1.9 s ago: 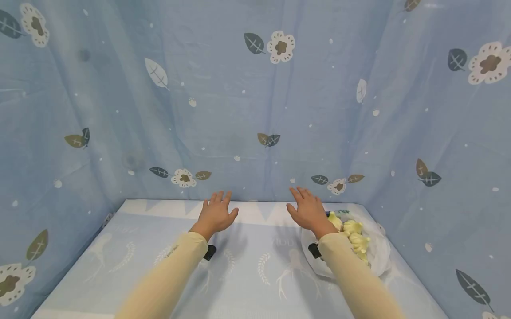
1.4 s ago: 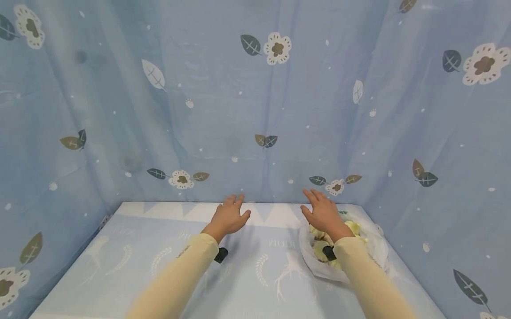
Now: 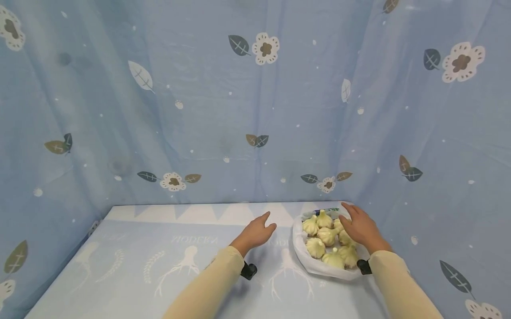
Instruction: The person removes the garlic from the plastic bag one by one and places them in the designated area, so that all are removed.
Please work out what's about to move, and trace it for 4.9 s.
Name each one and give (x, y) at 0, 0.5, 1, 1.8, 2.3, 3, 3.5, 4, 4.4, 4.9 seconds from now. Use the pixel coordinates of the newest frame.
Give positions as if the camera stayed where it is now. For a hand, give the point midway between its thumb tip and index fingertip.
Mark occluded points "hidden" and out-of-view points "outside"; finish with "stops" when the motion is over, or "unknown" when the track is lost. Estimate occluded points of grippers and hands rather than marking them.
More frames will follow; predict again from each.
white plastic bag of garlic: (330, 245) (330, 245) (330, 245) (333, 243) (332, 244) (314, 246) (297, 247) (282, 249) (267, 252) (248, 255)
garlic bulb: (346, 237) (346, 237) (346, 237) (348, 238) (347, 239) (331, 242) (316, 244) (301, 246) (287, 249) (270, 251)
garlic bulb: (347, 256) (347, 256) (347, 256) (348, 256) (347, 257) (328, 260) (310, 262) (295, 265) (280, 267) (262, 271)
garlic bulb: (342, 224) (342, 224) (342, 224) (343, 225) (342, 226) (328, 228) (314, 230) (300, 232) (286, 234) (270, 236)
left hand: (270, 218) (279, 227) (290, 237) (295, 238) (292, 240) (272, 238) (255, 240) (238, 244) (222, 247) (203, 250)
right hand: (338, 210) (351, 216) (358, 222) (367, 231) (367, 234) (350, 238) (333, 240) (317, 242) (302, 244) (283, 246)

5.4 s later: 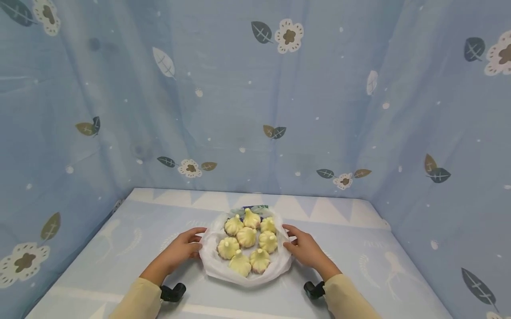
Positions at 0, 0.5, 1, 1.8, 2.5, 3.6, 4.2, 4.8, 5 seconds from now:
garlic bulb: (268, 242) (268, 241) (268, 241) (268, 241) (267, 241) (292, 226) (314, 226) (333, 229) (341, 229)
right hand: (280, 235) (286, 237) (287, 235) (267, 237) (266, 236) (294, 217) (316, 216) (335, 219) (343, 220)

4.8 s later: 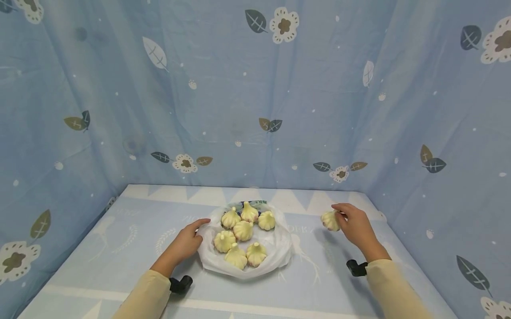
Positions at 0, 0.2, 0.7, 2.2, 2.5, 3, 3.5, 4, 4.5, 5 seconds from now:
garlic bulb: (331, 221) (338, 221) (355, 224) (369, 233) stops
right hand: (333, 211) (340, 212) (357, 215) (374, 226) (373, 226) (368, 223) (342, 217) (317, 216) (292, 222) (272, 230)

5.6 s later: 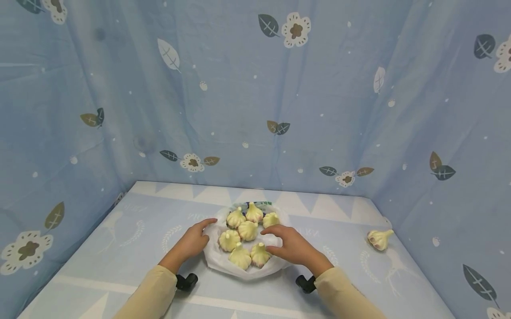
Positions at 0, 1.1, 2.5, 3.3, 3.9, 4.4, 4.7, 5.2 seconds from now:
garlic bulb: (260, 255) (260, 255) (279, 231) (308, 224) (327, 223) (339, 223) (344, 224) (351, 229)
right hand: (261, 242) (255, 247) (277, 221) (307, 214) (328, 214) (340, 214) (345, 216) (352, 220)

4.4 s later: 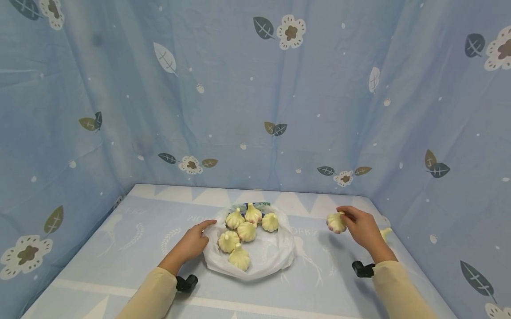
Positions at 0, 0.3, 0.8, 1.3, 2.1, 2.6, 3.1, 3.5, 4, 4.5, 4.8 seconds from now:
garlic bulb: (337, 222) (342, 224) (349, 228) (353, 231) (355, 236) stops
right hand: (338, 214) (343, 215) (350, 219) (355, 222) (358, 228) (357, 228) (347, 219) (329, 212) (307, 210) (291, 211) (283, 212)

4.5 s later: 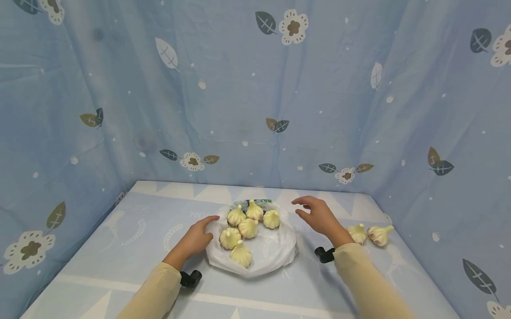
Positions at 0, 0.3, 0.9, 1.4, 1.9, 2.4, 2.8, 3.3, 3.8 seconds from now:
garlic bulb: (271, 219) (271, 219) (271, 219) (271, 219) (271, 220) (271, 221) (269, 218) (274, 214) (288, 211)
right hand: (292, 208) (285, 209) (273, 213) (271, 215) (271, 214) (272, 215) (272, 210) (278, 204) (292, 200)

